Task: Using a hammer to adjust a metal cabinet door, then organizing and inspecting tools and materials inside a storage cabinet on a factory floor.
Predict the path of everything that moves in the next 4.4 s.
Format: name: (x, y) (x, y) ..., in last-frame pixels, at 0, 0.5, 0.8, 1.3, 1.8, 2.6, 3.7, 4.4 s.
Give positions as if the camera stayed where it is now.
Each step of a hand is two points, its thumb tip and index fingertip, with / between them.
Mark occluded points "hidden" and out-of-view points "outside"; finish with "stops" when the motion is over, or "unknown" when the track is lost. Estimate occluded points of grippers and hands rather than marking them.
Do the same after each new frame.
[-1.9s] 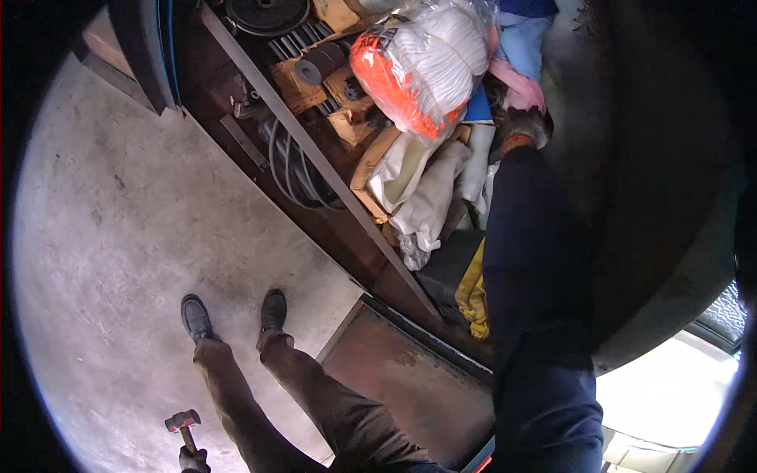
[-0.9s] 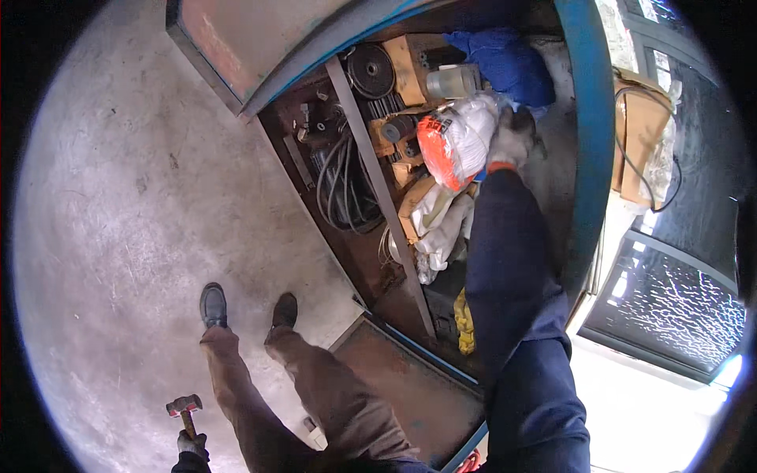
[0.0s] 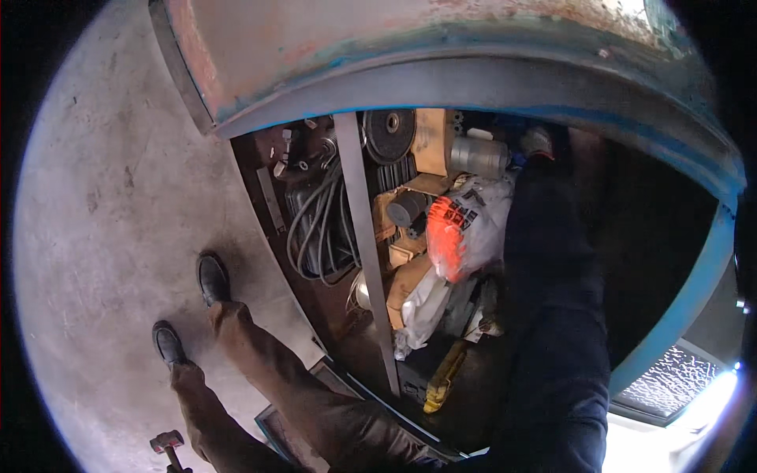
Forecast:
red-headed hammer with yellow handle: (172, 454) (166, 451) (160, 454) (158, 459) (171, 464) outside outside hidden
dark blue cloth: (520, 132) (555, 198) (543, 229) (545, 209) (534, 166) (532, 198) stops
left hand: (184, 469)/(176, 466) (180, 467)/(172, 465) (176, 471)/(168, 469) outside/(165, 472) outside outside outside unknown
right hand: (514, 120)/(522, 115) (523, 157)/(533, 154) (523, 193)/(533, 192) (528, 181)/(538, 182) (518, 182)/(529, 192) (484, 289)/(485, 278) (373, 446)/(369, 446) outside

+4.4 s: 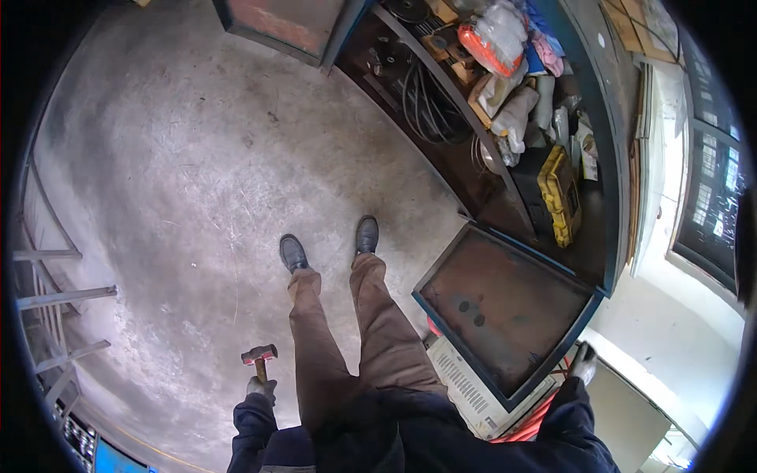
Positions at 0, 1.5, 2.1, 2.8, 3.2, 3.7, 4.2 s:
red-headed hammer with yellow handle: (261, 369) (285, 375) (281, 376) (292, 383) (326, 433) (308, 430) (248, 397)
blue metal cabinet door: (506, 313) (498, 243) (495, 219) (570, 220) (570, 220) hidden hidden
blue metal cabinet door: (284, 21) (284, 21) (284, 21) outside outside outside (262, 64)
left hand: (273, 382)/(265, 383) (296, 383)/(293, 385) (294, 382)/(289, 384) (310, 399)/(304, 403) (337, 428)/(331, 433) (310, 419)/(303, 422) (267, 410)/(256, 410)
right hand: (583, 348)/(585, 349) (588, 289)/(581, 289) (551, 249)/(546, 250) unknown

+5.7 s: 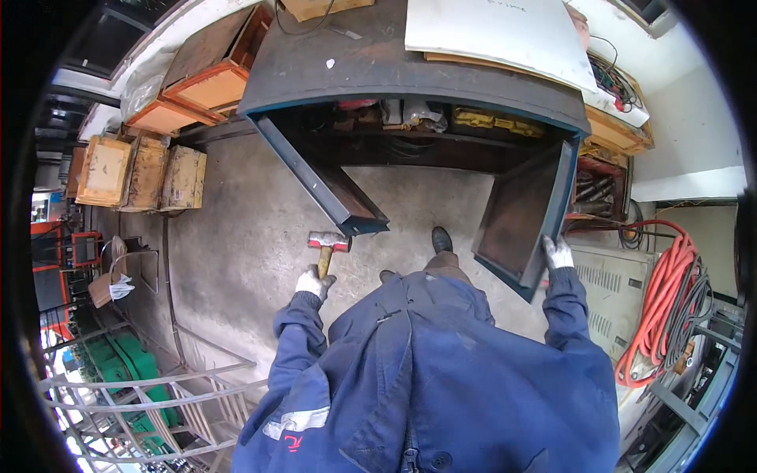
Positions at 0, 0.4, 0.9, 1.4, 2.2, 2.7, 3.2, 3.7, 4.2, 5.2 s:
red-headed hammer with yellow handle: (325, 258) (327, 241) (354, 205) (380, 135) (381, 134) (379, 150) (363, 347) (433, 407) (422, 425) (398, 458)
blue metal cabinet door: (526, 219) (501, 192) (499, 150) (502, 128) (499, 124) (498, 142) (392, 173) (392, 173) hidden hidden
blue metal cabinet door: (325, 183) (325, 183) (333, 153) (324, 127) (317, 135) (329, 130) (329, 130) (329, 130) hidden hidden
left hand: (332, 277)/(320, 273) (330, 265)/(318, 258) (358, 227)/(343, 220) (391, 151)/(379, 154) (392, 149)/(380, 153) (380, 172)/(373, 174) (378, 347)/(375, 346) (427, 398)/(427, 396) (418, 417)/(421, 414) (394, 459)/(400, 455)
right hand: (547, 236)/(554, 235) (500, 186)/(507, 195) (473, 132)/(486, 148) (487, 144)/(488, 144) (454, 134)/(449, 138) (474, 140)/(465, 141) (438, 174)/(433, 169) (340, 286)/(341, 280) (295, 327)/(295, 320) (284, 428)/(285, 427)

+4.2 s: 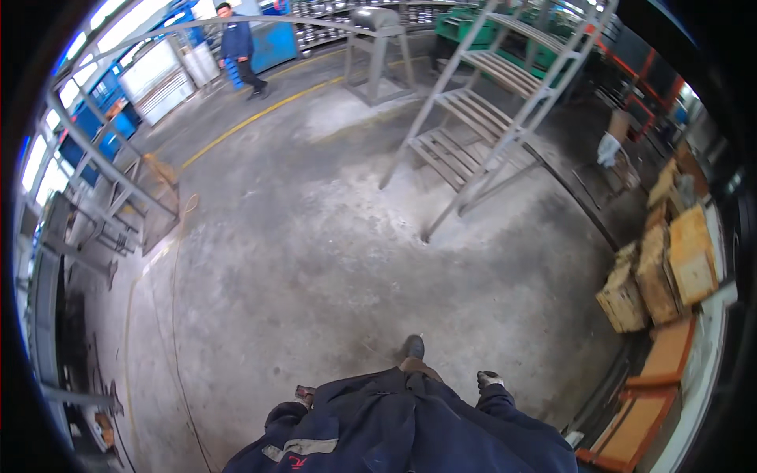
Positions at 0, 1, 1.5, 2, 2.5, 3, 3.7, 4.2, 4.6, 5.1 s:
red-headed hammer with yellow handle: (305, 396) (283, 328) (241, 266) (209, 228) (189, 201) (176, 182) (174, 157) (169, 141) (171, 130) (181, 113)
left hand: (318, 406)/(316, 403) (286, 329)/(285, 333) (246, 268)/(245, 275) (218, 237)/(218, 246) (190, 209)/(190, 216) (179, 178)/(179, 184) (176, 154)/(175, 159) (171, 139)/(170, 144) (174, 128)/(173, 132) (183, 113)/(182, 116)
right hand: (479, 374)/(482, 375) (407, 229)/(408, 231) (341, 191)/(346, 191) (282, 150)/(284, 151) (249, 129)/(251, 132) (236, 125)/(239, 127) (208, 104)/(209, 105) (217, 102)/(217, 102) (219, 97)/(219, 98) (225, 87)/(225, 88)

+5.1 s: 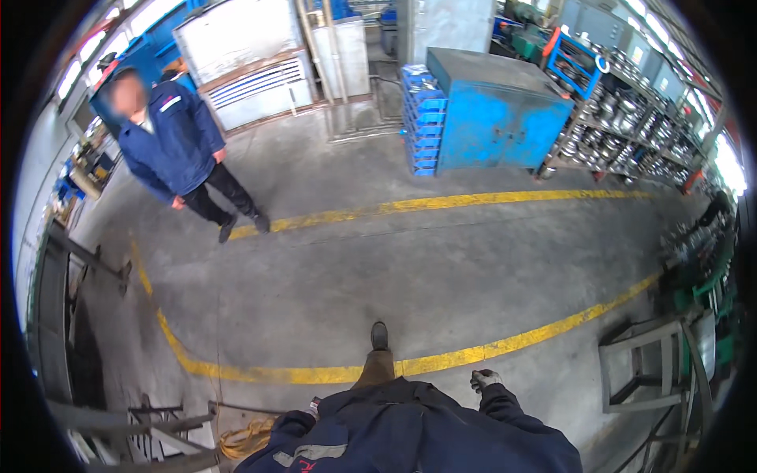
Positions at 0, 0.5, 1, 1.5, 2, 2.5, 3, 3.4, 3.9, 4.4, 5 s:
red-headed hammer with yellow handle: (316, 406) (328, 315) (365, 267) (438, 205) (515, 99) (529, 85) (546, 86) (546, 86) (546, 86) hidden hidden
left hand: (326, 412)/(319, 408) (333, 328)/(327, 323) (362, 276)/(355, 272) (434, 213)/(427, 211) (515, 105)/(510, 105) (537, 91)/(534, 92) (556, 99)/(548, 100) (494, 126)/(483, 131) (453, 162)/(444, 177) (377, 178)/(372, 193) (294, 196)/(298, 204)
right hand: (475, 373)/(474, 376) (485, 347)/(486, 353) (508, 304)/(507, 311) (545, 267)/(543, 272) (558, 223)/(557, 225) (564, 196)/(563, 198) (578, 191)/(577, 194) (545, 152)/(547, 155) (484, 133)/(485, 136) (410, 138)/(416, 140) (306, 133)/(308, 135)

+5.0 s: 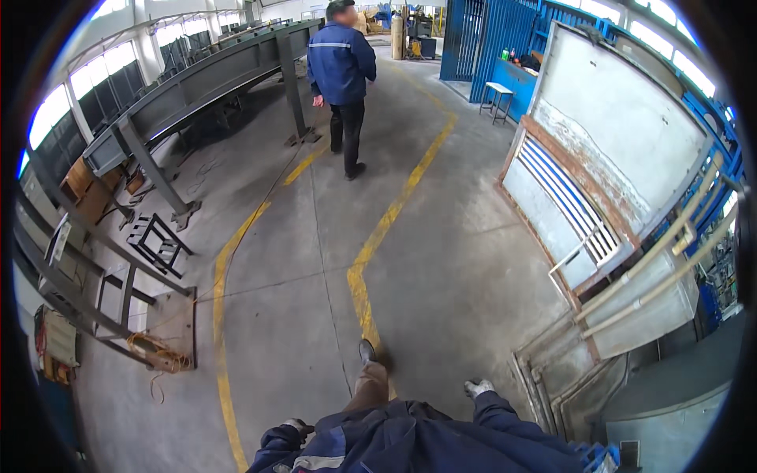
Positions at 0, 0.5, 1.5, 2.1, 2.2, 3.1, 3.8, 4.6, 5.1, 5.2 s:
left hand: (315, 429)/(307, 433) (325, 237)/(319, 238) (323, 147)/(320, 152) (344, 96)/(340, 99) (342, 98)/(340, 101) (365, 61)/(363, 64) (358, 63)/(355, 66) (353, 51)/(351, 53) (351, 49)/(349, 51) (350, 44)/(349, 46)
right hand: (467, 383)/(468, 384) (433, 304)/(435, 309) (407, 145)/(408, 149) (403, 112)/(404, 115) (405, 103)/(408, 107) (403, 81)/(403, 82) (395, 62)/(396, 64) (385, 52)/(385, 53) (379, 47)/(379, 48) (377, 46)/(377, 47)

